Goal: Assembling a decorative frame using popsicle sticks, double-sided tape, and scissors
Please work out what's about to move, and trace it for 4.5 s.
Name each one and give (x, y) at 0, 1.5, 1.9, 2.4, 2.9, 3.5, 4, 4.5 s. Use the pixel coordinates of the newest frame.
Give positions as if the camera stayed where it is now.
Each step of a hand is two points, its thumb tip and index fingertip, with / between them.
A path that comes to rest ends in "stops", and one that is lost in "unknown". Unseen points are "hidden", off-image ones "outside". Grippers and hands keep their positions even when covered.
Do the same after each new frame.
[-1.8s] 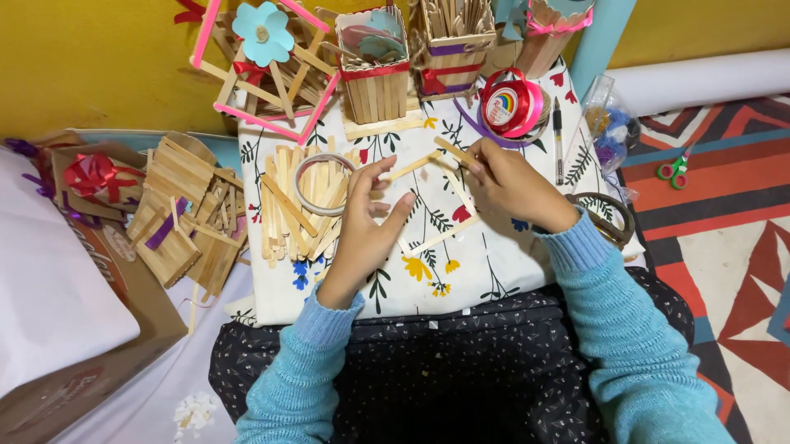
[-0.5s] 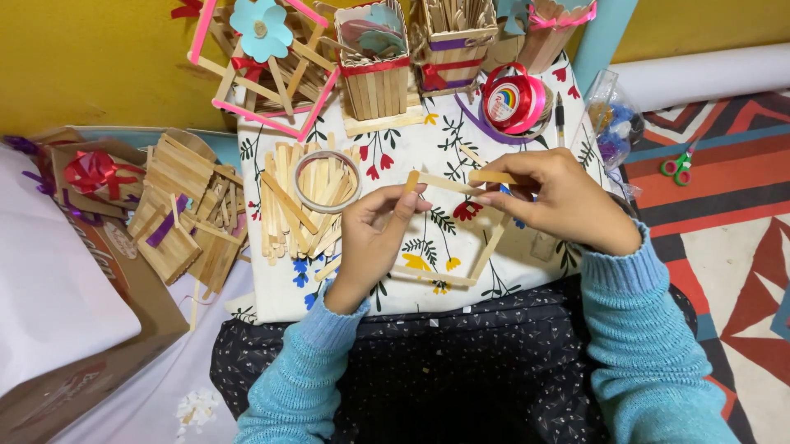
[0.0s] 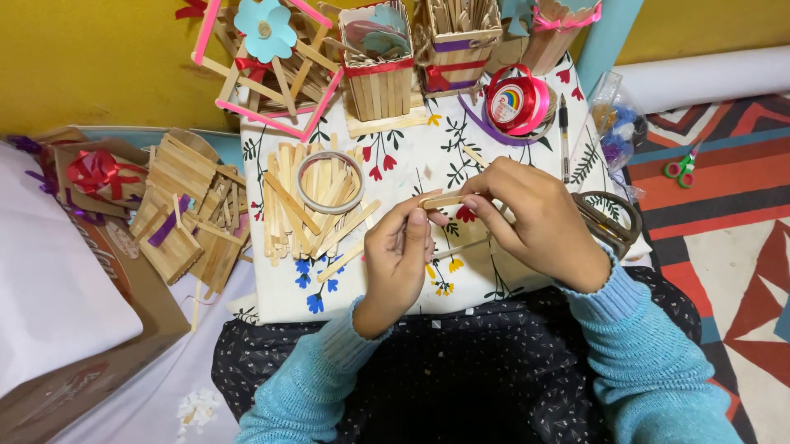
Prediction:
square popsicle stick frame: (457, 228) (451, 213) (448, 217) (446, 224) (453, 224) (460, 204) (457, 203) (445, 223)
wooden popsicle stick: (459, 197) (455, 181) (454, 191) (444, 185) (447, 172) (448, 159) (449, 165) (432, 183)
left hand: (418, 210)/(438, 192) (383, 211)/(409, 193) (383, 216)/(411, 196) (367, 201)/(401, 190) (384, 173)/(403, 193) (402, 181)/(408, 178) (402, 186)/(407, 181) (360, 212)/(352, 195)
right hand: (468, 195)/(464, 193) (508, 163)/(517, 155) (506, 172)/(519, 159) (499, 168)/(500, 158) (496, 166)/(498, 158) (495, 142)/(495, 128) (493, 163)/(489, 141) (473, 179)/(472, 157)

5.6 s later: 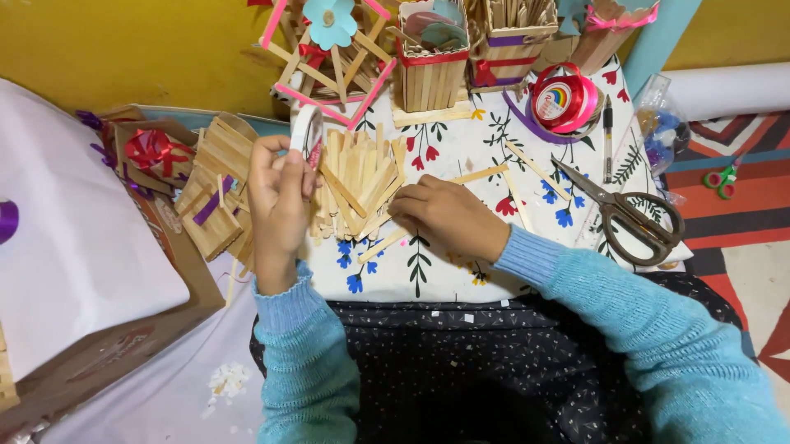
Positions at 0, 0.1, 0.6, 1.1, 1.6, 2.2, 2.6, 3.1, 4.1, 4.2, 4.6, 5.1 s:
white double-sided tape roll: (306, 138) (313, 142) (340, 166) (341, 174) (340, 176) (341, 173) (339, 171) (338, 172) (325, 169) stops
wooden popsicle stick: hidden hidden (392, 207) (377, 212) (459, 184) (444, 167) (482, 161) stops
wooden popsicle stick: hidden hidden hidden hidden hidden hidden (377, 167) (373, 174) (473, 119) (487, 126) (481, 172) (481, 175)
left hand: (291, 154)/(297, 145) (297, 155)/(307, 145) (364, 187)/(351, 164) (378, 202)/(368, 199) (379, 207)/(363, 208) (372, 200)/(363, 210) (371, 197)/(367, 206) (372, 194)/(366, 199) (367, 180)/(362, 182) (366, 187)/(360, 184) (368, 195)/(365, 183) (369, 202)/(367, 188)
right hand: (402, 218)/(396, 209) (402, 221)/(396, 212) (419, 194)/(408, 182) (407, 197)/(400, 189) (480, 193)/(480, 183) (432, 177)/(428, 167) (390, 166)/(390, 154) (384, 170)/(384, 177) (474, 120)/(472, 123) (488, 132)/(483, 119) (478, 171)/(477, 166) (377, 188)/(380, 186)

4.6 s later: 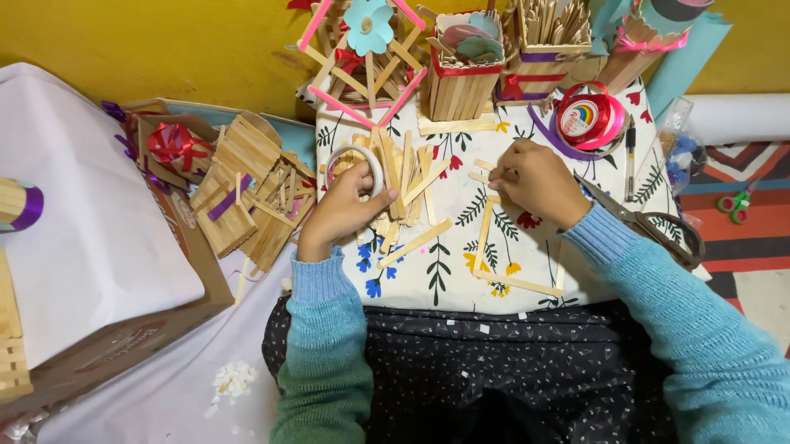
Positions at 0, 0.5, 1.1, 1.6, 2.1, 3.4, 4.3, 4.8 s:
white double-sided tape roll: (354, 175) (356, 177) (360, 181) (356, 178) (354, 179) (353, 157) (414, 153) (490, 180)
wooden popsicle stick: hidden (390, 168) (514, 126) (504, 161) hidden hidden (497, 169) (497, 169)
wooden popsicle stick: hidden hidden (416, 189) (416, 189) (405, 184) (474, 157) (511, 154) (514, 162)
left hand: (394, 202)/(390, 190) (393, 209)/(391, 196) (394, 211)/(395, 199) (392, 211)/(397, 189) (394, 206)/(394, 192) (380, 183)/(379, 194) (419, 192)/(443, 177) (479, 240)/(490, 174)
right hand: (499, 185)/(498, 180) (401, 196)/(403, 194) (559, 114)/(562, 112) (526, 170)/(525, 164) (421, 154)/(417, 155) (489, 171)/(480, 162) (521, 157)/(522, 152) (506, 211)/(504, 205)

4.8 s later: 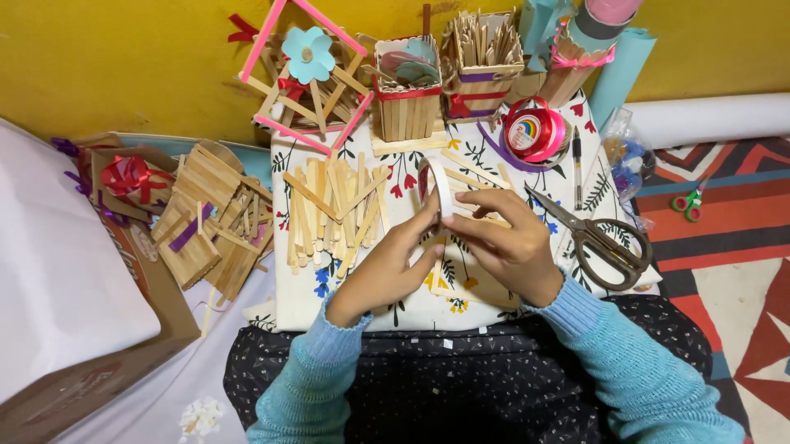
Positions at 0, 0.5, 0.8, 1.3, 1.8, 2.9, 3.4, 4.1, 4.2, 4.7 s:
white double-sided tape roll: (434, 192) (431, 210) (435, 210) (451, 200) (442, 206) (462, 224) (469, 232) (466, 224) (464, 221) (472, 229)
large dark-handled scissors: (588, 234) (588, 234) (588, 234) (588, 234) (592, 230) (558, 242) (545, 236) (581, 216) (602, 210) (580, 226)
left hand: (431, 251)/(436, 185) (436, 256)/(444, 212) (435, 245)/(431, 222) (447, 242)/(439, 194) (445, 232)/(440, 198) (462, 253)/(461, 215) (466, 259)/(467, 223) (463, 261)/(455, 228) (462, 258)/(455, 219) (464, 262)/(469, 219)
right hand: (451, 223)/(447, 217) (450, 233)/(455, 235) (467, 227)/(468, 202) (463, 224)/(453, 218) (616, 246)/(621, 230) (553, 277)/(563, 226) (554, 262)/(552, 217) (599, 236)/(611, 211) (611, 232)/(631, 210) (589, 247)/(597, 227)

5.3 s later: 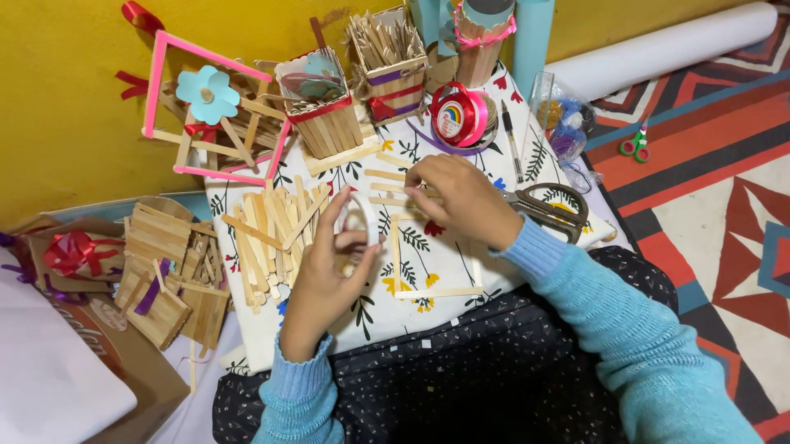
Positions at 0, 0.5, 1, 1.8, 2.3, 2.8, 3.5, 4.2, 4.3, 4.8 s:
white double-sided tape roll: (359, 226) (324, 224) (315, 228) (315, 228) (315, 228) (315, 228) (322, 226) (370, 223) (383, 225) (383, 225)
wooden popsicle stick: (411, 166) (405, 165) (405, 212) (416, 195) (404, 191) (410, 192) (422, 236) hidden hidden hidden
left hand: (376, 251)/(350, 190) (360, 242)/(361, 212) (372, 233)/(368, 222) (388, 239)/(389, 231) (386, 240)/(389, 229) (384, 239)/(384, 232) (359, 236)/(350, 232) (394, 247)/(390, 228) (402, 248)/(391, 224) (405, 252)/(388, 219)
right hand: (415, 188)/(409, 182) (433, 175)/(425, 148) (446, 196)/(431, 162) (395, 229)/(397, 227) (394, 228)/(397, 225) (396, 231)/(408, 228) (414, 242)/(414, 240) (385, 222)/(373, 193) (387, 222)/(372, 204) (389, 220)/(385, 219)

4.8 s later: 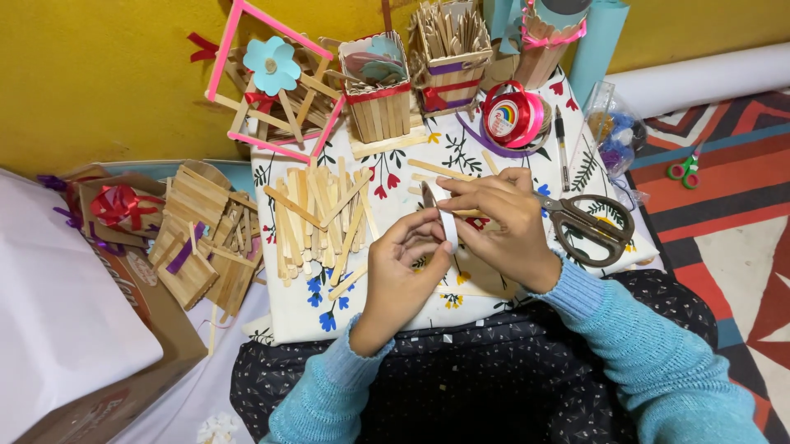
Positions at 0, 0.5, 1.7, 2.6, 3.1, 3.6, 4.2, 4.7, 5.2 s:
white double-sided tape roll: (439, 216) (431, 212) (444, 210) (450, 218) (457, 224) (460, 219) (470, 228) (466, 231) (406, 206)
large dark-handled scissors: (567, 215) (567, 215) (575, 205) (547, 216) (543, 219) (576, 199) (570, 205) (581, 209) (581, 209)
left hand: (454, 246)/(440, 210) (445, 239)/(416, 197) (452, 228)/(423, 186) (460, 242)/(448, 206) (467, 248)/(459, 214) (464, 252)/(451, 210) (467, 255)/(458, 208) (461, 254)/(455, 202) (418, 237)/(432, 200)
right hand: (444, 211)/(443, 209) (446, 202)/(439, 212) (595, 231)/(605, 203) (549, 252)/(565, 202) (568, 240)/(568, 206) (588, 216)/(600, 191) (558, 214)/(558, 200) (468, 214)/(469, 211) (505, 239)/(501, 227)

